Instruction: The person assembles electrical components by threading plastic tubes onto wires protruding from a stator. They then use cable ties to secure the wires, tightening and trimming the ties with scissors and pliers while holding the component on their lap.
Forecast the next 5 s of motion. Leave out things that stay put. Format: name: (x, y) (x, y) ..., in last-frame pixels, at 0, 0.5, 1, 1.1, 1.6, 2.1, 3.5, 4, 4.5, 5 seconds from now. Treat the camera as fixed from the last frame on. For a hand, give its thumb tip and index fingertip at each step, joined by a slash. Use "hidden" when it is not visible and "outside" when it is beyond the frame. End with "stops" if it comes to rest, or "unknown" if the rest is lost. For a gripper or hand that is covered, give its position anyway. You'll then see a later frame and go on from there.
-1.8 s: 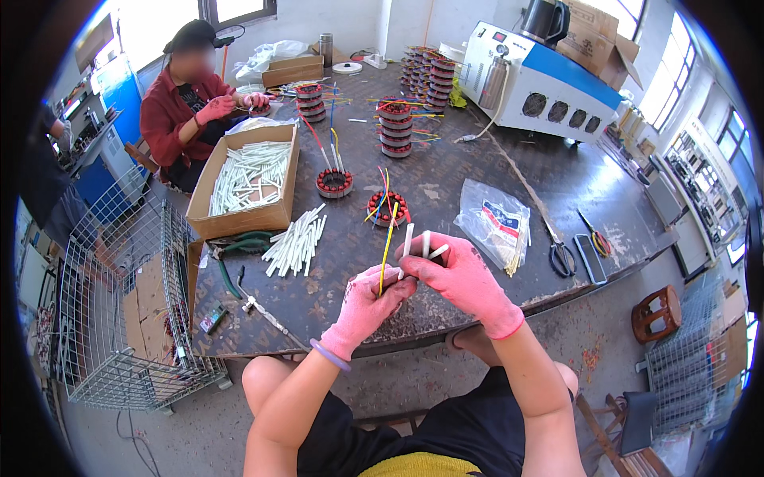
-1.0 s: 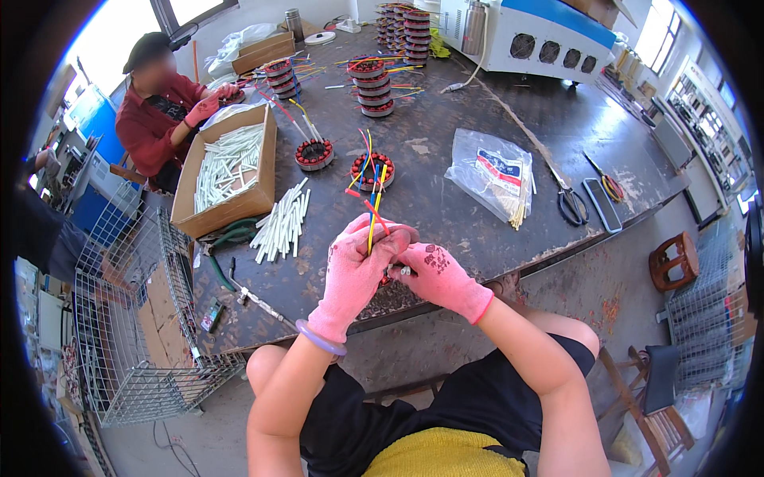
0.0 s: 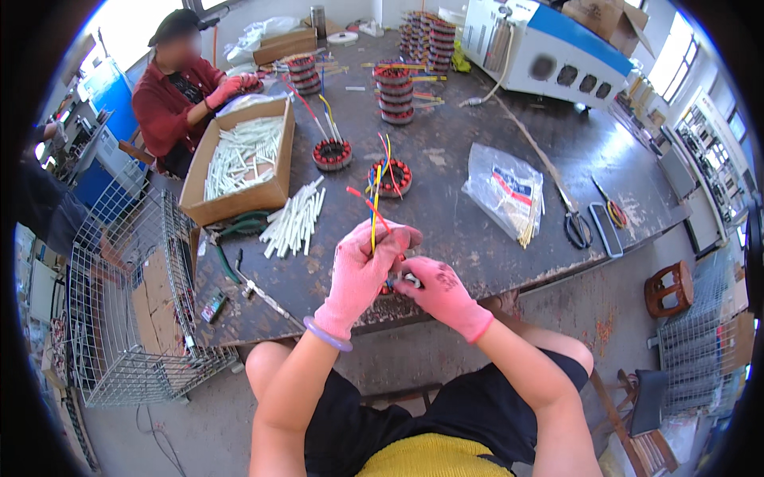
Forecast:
stator with red coils and colored wires: (392, 286) (380, 276) (385, 282) (387, 282) (388, 284) (375, 278) (398, 279) (394, 273) (396, 276) (400, 271)
bunch of white plastic tubes: (409, 279) (434, 227) (406, 165) (409, 163) (404, 183) (413, 214) hidden (413, 259) (406, 263) (464, 245)
left hand: (399, 233)/(410, 226) (371, 240)/(382, 228) (366, 253)/(393, 249) (367, 254)/(394, 251) (371, 259)/(396, 257) (343, 239)/(369, 231) (421, 233)/(429, 228) (404, 214)/(415, 220) (408, 215)/(421, 213) (396, 249)/(401, 245)
right hand: (405, 281)/(403, 266) (428, 219)/(405, 221) (385, 169)/(386, 170) (386, 168)/(388, 169) (373, 198)/(380, 207) (388, 234)/(395, 233) (408, 269)/(419, 264) (404, 269)/(414, 268) (408, 272)/(408, 261) (454, 246)/(439, 244)

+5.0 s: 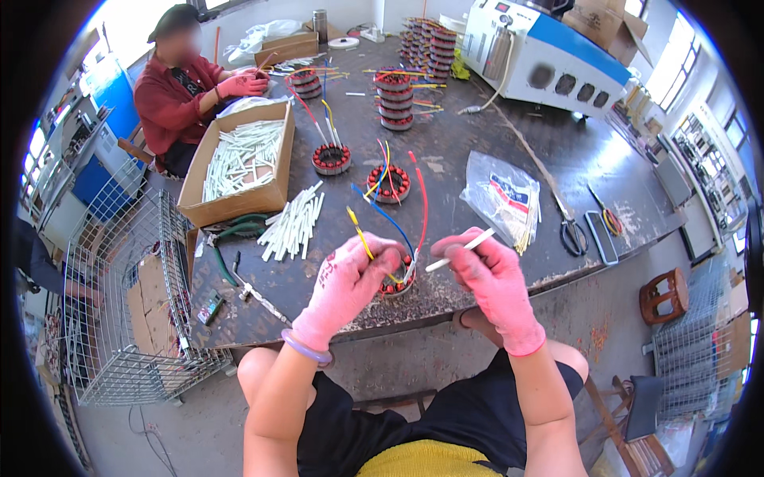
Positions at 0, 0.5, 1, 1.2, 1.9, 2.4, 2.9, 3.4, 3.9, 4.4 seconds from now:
stator with red coils and colored wires: (396, 277) (393, 285) (393, 287) (392, 287) (387, 285) (384, 271) (384, 273) (384, 273) (379, 271) (393, 281)
bunch of white plastic tubes: (460, 250) (396, 192) (393, 196) (391, 198) (391, 265) (390, 283) (393, 273) (393, 269) (388, 270) (403, 268)
left hand: (392, 255)/(397, 251) (396, 271)/(395, 268) (398, 274)/(398, 268) (400, 273)/(398, 268) (386, 248)/(405, 238) (361, 237)/(370, 233) (390, 291)/(385, 280) (374, 276)/(378, 264) (367, 264)/(364, 254) (375, 278)/(373, 259)
right hand: (449, 252)/(435, 250) (389, 200)/(382, 198) (383, 212)/(393, 207) (382, 214)/(397, 214) (384, 285)/(395, 279) (397, 299)/(401, 282) (388, 305)/(402, 261) (384, 305)/(395, 264) (383, 304)/(394, 266) (408, 299)/(412, 265)

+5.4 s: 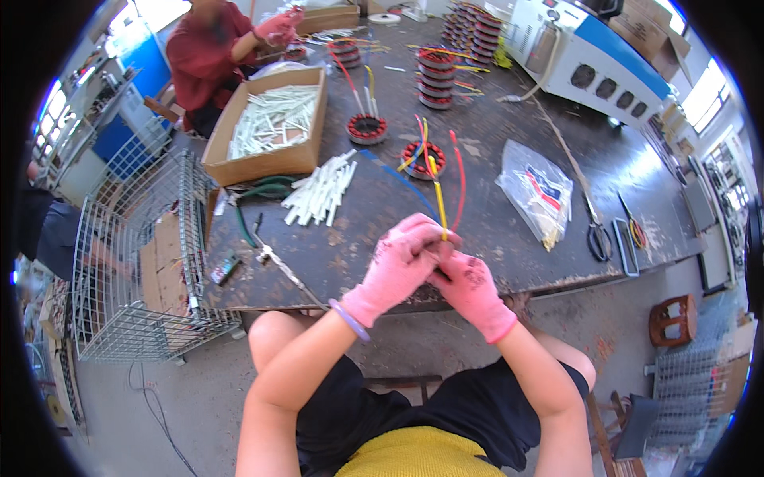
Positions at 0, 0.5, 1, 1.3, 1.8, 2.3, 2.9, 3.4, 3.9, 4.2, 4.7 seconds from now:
stator with red coils and colored wires: (434, 270) (420, 258) (420, 258) (420, 258) (427, 255) (423, 255) (422, 256) (421, 256) (409, 251) (416, 259) (412, 263)
bunch of white plastic tubes: (438, 253) (440, 256) (440, 256) (440, 256) (442, 254) (438, 255) (437, 255) (437, 255) (427, 248) (427, 256) (428, 269)
short white plastic tube: hidden hidden hidden (394, 306) (414, 320) (419, 316) (421, 313) (422, 288) (398, 255) (409, 253) hidden
left hand: (430, 251)/(448, 248) (367, 225)/(374, 212) (328, 214)/(319, 202) (380, 316)/(373, 300) (404, 288)/(420, 270) (418, 293)/(422, 272) (414, 292)/(420, 271) (412, 287)/(415, 259) (404, 272)/(385, 223) (400, 279)/(399, 231) (398, 279)/(399, 231)
right hand: (425, 274)/(431, 263) (435, 297)/(439, 278) (408, 338)/(405, 324) (404, 325)/(392, 317) (414, 329)/(403, 328) (418, 326)/(407, 323) (423, 318)/(413, 319) (423, 301)/(431, 285) (419, 282)/(429, 237) (409, 289)/(429, 252) (420, 260)/(410, 252)

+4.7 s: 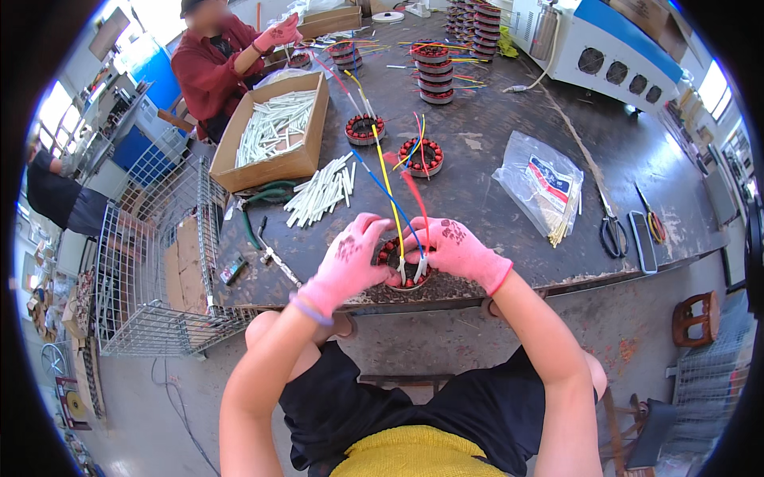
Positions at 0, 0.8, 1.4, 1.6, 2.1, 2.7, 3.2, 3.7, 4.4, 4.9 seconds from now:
bunch of white plastic tubes: (414, 270) (419, 273) (423, 282) (425, 275) (420, 281) (421, 282) (422, 284) (419, 279) (407, 282) (398, 285)
left hand: (391, 279)/(391, 231) (402, 300)/(399, 275) (400, 299)/(402, 279) (400, 299)/(402, 278) (397, 297)/(398, 281) (395, 299)/(398, 280) (398, 299)/(404, 278) (398, 297)/(405, 276) (393, 291)/(401, 277) (381, 288)/(381, 280)
right hand: (412, 260)/(403, 252) (412, 275)/(408, 269) (412, 283)/(414, 259) (423, 267)/(422, 251) (435, 284)/(423, 269) (433, 281)/(429, 273) (421, 275)/(417, 260) (430, 286)/(426, 272) (411, 286)/(413, 275) (417, 297)/(411, 277)

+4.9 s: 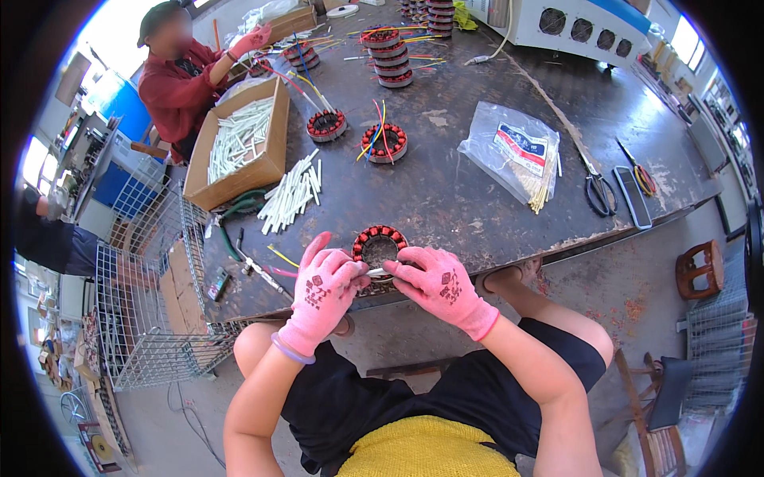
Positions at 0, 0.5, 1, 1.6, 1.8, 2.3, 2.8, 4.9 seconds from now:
bunch of white plastic tubes: (378, 273) (387, 269) (395, 264) (397, 263) (395, 264) (394, 264) (397, 265) (401, 265)
white cable tie: hidden hidden hidden (539, 203) (536, 202) (528, 223) (467, 265) (402, 307)
left hand: (363, 279)/(361, 271) (372, 276)/(375, 257) (377, 275)/(380, 262) (380, 273)/(382, 262) (379, 272)/(381, 261) (379, 274)/(382, 263) (382, 276)/(384, 262) (387, 275)/(385, 261)
right hand: (400, 283)/(391, 264) (400, 282)/(387, 268) (544, 221)/(543, 211) (538, 233)/(534, 219) (535, 230)/(532, 220) (519, 265)/(520, 251) (470, 346)/(486, 333) (404, 359)/(413, 345)

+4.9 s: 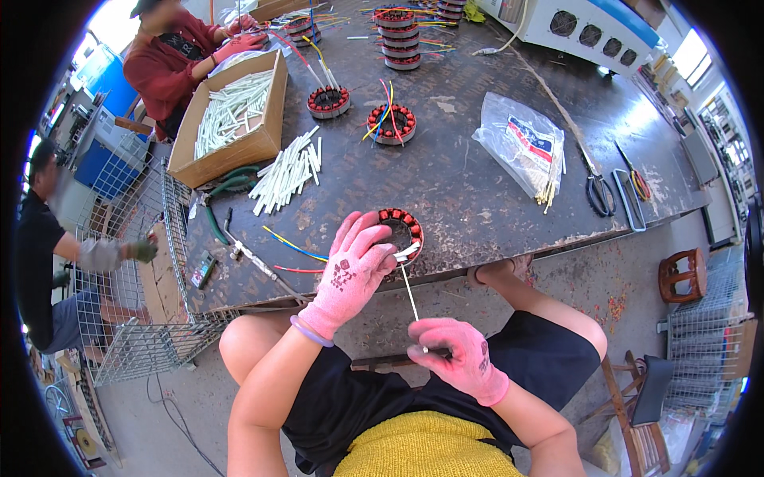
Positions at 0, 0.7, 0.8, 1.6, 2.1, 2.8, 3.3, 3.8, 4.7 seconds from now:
white cable tie: (411, 298) (408, 269) (407, 264) (407, 265) (408, 267) (409, 269) (414, 278) (420, 288) (384, 212)
left hand: (391, 263)/(391, 248) (387, 263)/(402, 244) (387, 266)/(406, 248) (389, 266)/(408, 249) (390, 266)/(408, 247) (393, 264)/(408, 250) (397, 259)/(403, 246) (396, 256)/(403, 236) (397, 266)/(399, 250)
right hand: (412, 354)/(423, 339) (415, 278)/(405, 279) (415, 272)/(408, 279) (415, 271)/(406, 279) unknown

